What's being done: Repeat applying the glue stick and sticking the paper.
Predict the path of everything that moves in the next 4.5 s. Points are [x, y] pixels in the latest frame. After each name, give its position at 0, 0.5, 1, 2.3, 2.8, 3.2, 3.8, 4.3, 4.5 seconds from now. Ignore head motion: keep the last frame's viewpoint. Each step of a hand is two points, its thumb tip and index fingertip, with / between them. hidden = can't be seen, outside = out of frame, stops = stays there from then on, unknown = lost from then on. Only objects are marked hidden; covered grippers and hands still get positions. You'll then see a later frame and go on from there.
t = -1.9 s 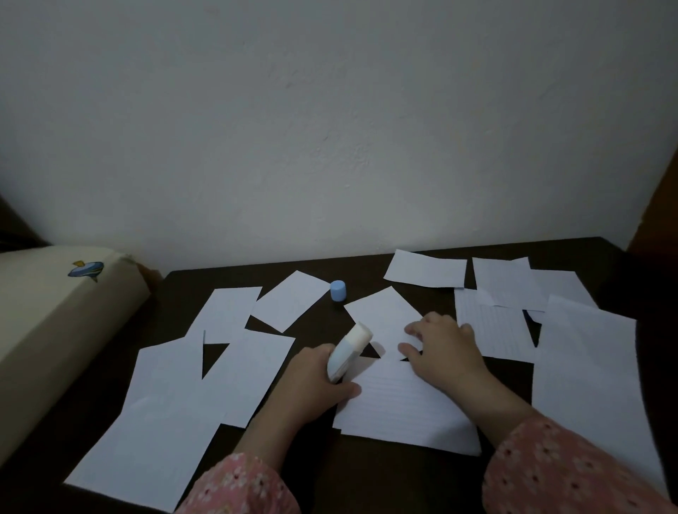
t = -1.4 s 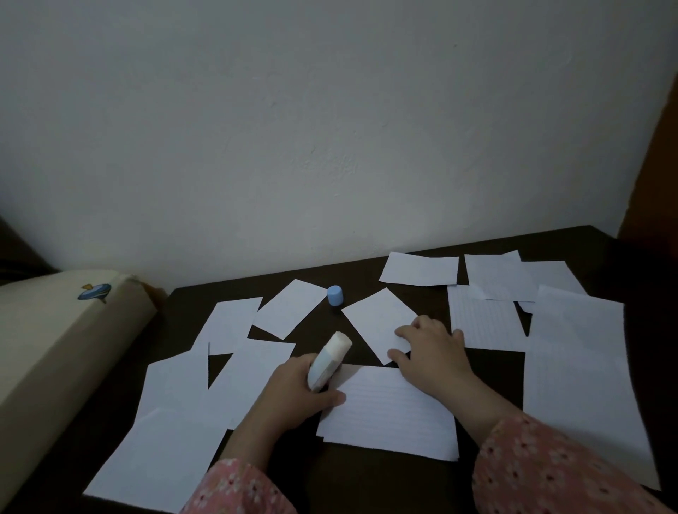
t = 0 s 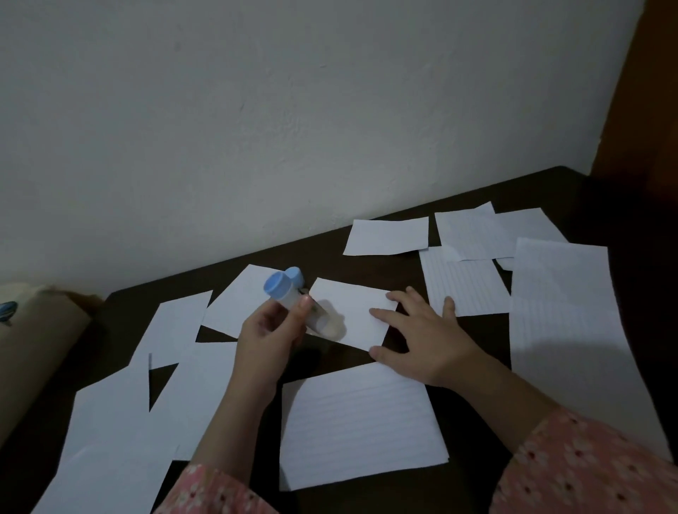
glue stick: [304, 306] [350, 310] [348, 307] [247, 293] [338, 260] [364, 272] [337, 267] [301, 266] [281, 266]
left hand: [307, 296]/[307, 296] [362, 308]/[354, 291] [360, 310]/[357, 292] [240, 280]/[223, 277] [353, 271]/[334, 240] [373, 281]/[359, 253] [345, 281]/[334, 250] [316, 281]/[299, 253] [299, 271]/[276, 250]

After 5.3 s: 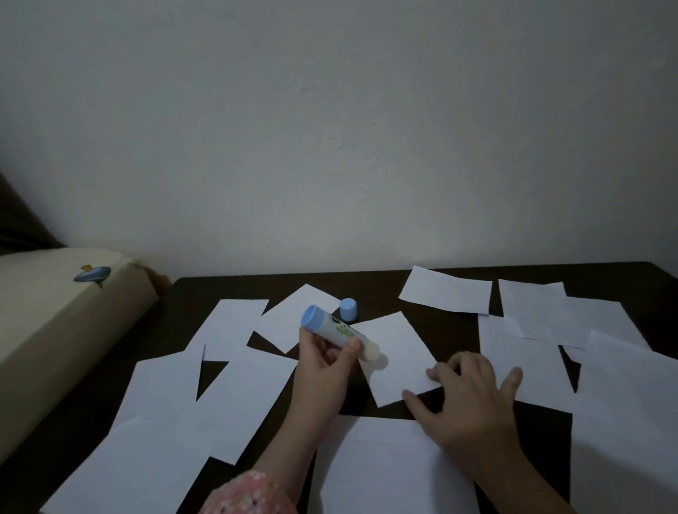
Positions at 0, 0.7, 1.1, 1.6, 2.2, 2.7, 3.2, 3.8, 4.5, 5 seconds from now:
glue stick: [340, 334] [378, 350] [399, 353] [396, 354] [354, 344] [309, 328] [396, 285] [425, 308] [386, 299] [340, 289]
small white paper: [395, 357] [408, 351] [412, 357] [411, 358] [406, 357] [404, 357] [409, 366] [420, 369] [407, 363] [404, 362]
left hand: [358, 339]/[331, 312] [394, 359]/[364, 316] [414, 366]/[403, 329] [409, 373]/[407, 337] [366, 358]/[357, 315] [325, 327]/[301, 310] [412, 292]/[396, 264] [433, 322]/[431, 295] [396, 311]/[390, 281] [339, 281]/[340, 277]
right hand: [403, 384]/[424, 366] [437, 376]/[426, 352] [419, 390]/[416, 368] [419, 389]/[418, 369] [419, 389]/[417, 370] [419, 390]/[417, 372] [424, 378]/[429, 335] [413, 388]/[428, 342] stops

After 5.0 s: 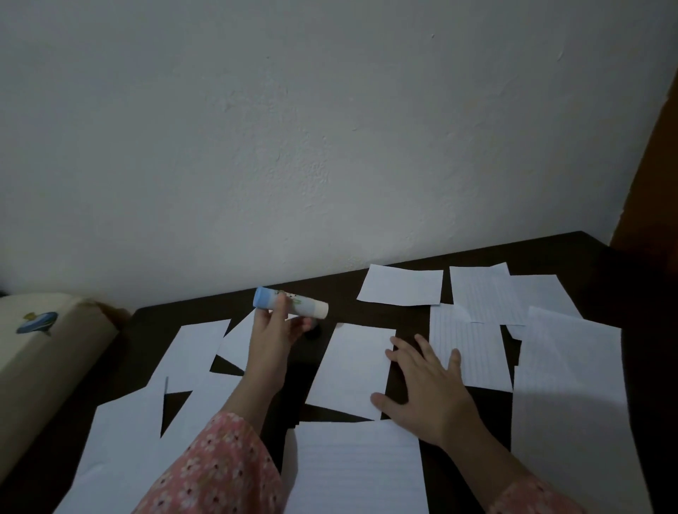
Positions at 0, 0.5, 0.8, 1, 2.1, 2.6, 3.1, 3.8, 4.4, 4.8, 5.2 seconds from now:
glue stick: [290, 303] [293, 325] [279, 321] [278, 339] [274, 343] stops
small white paper: [353, 369] [355, 370] [353, 369] [354, 362] [364, 367] [367, 372] [361, 388] [361, 388] hidden hidden hidden
small lined paper: [469, 349] [469, 349] [469, 349] [469, 349] [464, 350] [423, 330] [390, 342] [374, 345] [365, 363] [365, 367] [367, 368]
left hand: [288, 296]/[288, 291] [285, 331]/[293, 334] [286, 332]/[271, 318] [294, 354]/[271, 326] [357, 390]/[335, 361] [351, 391]/[345, 354] [332, 351]/[339, 337] [337, 348]/[335, 325] [325, 365]/[325, 351] [329, 369]/[326, 356] [329, 369]/[329, 356]
right hand: [370, 388]/[384, 343] [369, 388]/[389, 346] [369, 384]/[389, 347] [375, 381]/[387, 346] [429, 356]/[451, 323] [422, 350]/[431, 322] [397, 361]/[393, 330] [408, 343]/[426, 304] [399, 353]/[395, 330] [399, 360]/[396, 334] [399, 362]/[399, 338]

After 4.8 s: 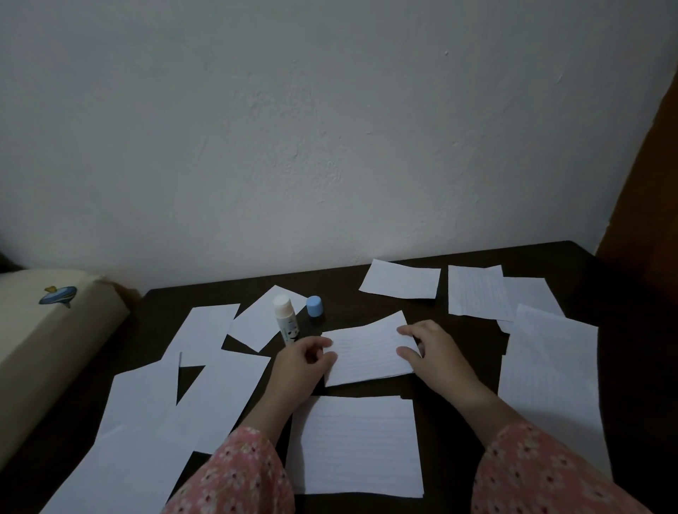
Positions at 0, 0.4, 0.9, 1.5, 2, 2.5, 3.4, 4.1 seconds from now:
glue stick: [287, 321] [287, 321] [287, 321] [287, 321] [287, 321] [287, 321] [287, 318] [306, 308]
left hand: [335, 350]/[332, 338] [335, 350]/[335, 338] [374, 344]/[374, 319] [366, 356]/[353, 325] [357, 357]/[341, 323] [354, 368]/[353, 334] [306, 338]/[298, 347] [316, 320]/[291, 302]
right hand: [399, 345]/[397, 323] [399, 347]/[399, 327] [372, 340]/[366, 317] [375, 349]/[371, 321] [374, 348]/[387, 319] [380, 360]/[375, 330] [401, 335]/[397, 311] [393, 340]/[403, 323]

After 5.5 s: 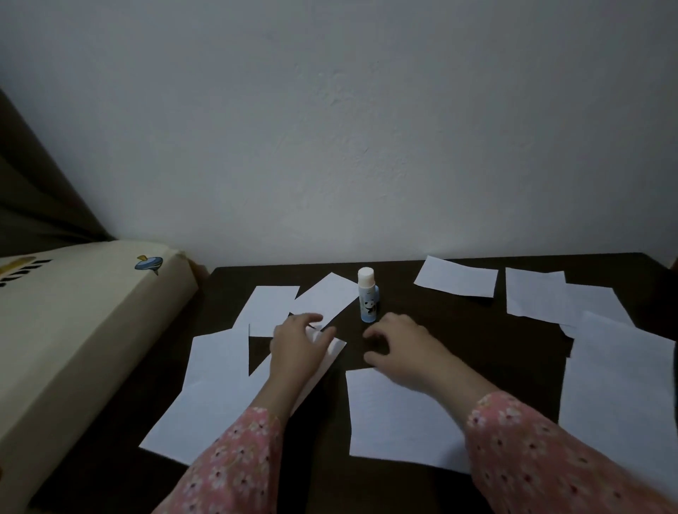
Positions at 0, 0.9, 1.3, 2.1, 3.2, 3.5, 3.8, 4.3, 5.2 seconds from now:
glue stick: [368, 295] [305, 299] [308, 325] [345, 328] [382, 317] [407, 327] [414, 331] [398, 324] [371, 316]
small white paper: [300, 368] [328, 349] [331, 341] [373, 340] [399, 336] [388, 334] [389, 334] [388, 334] [395, 334]
left hand: [332, 324]/[321, 313] [310, 295]/[309, 293] [328, 346]/[304, 333] [372, 354]/[343, 333] [385, 307]/[377, 299] [416, 321]/[411, 320] [426, 330]/[423, 327] [413, 324]/[407, 313] [384, 315]/[380, 307]
right hand: [362, 351]/[358, 326] [353, 346]/[375, 342] [364, 365]/[354, 330] [408, 355]/[407, 343] [418, 361]/[418, 335] [418, 362]/[417, 335] [418, 363]/[417, 338] [418, 363]/[417, 336] [415, 356]/[419, 335]

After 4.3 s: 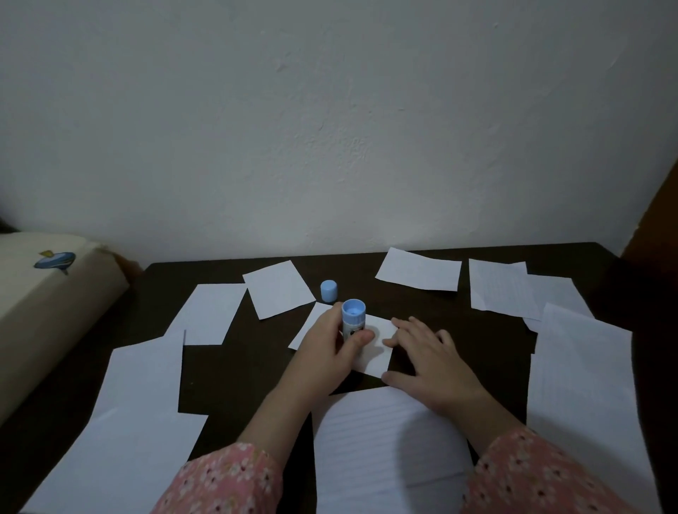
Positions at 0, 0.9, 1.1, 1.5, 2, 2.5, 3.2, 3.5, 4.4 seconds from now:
glue stick: [354, 329] [322, 321] [313, 320] [296, 317] [255, 305] [359, 292] [383, 296] [376, 294] [262, 285]
left hand: [372, 327]/[365, 314] [340, 317]/[335, 308] [330, 315]/[325, 307] [311, 311]/[305, 302] [254, 289]/[242, 287] [369, 304]/[355, 276] [390, 309]/[383, 277] [380, 310]/[373, 279] [279, 287]/[249, 273]

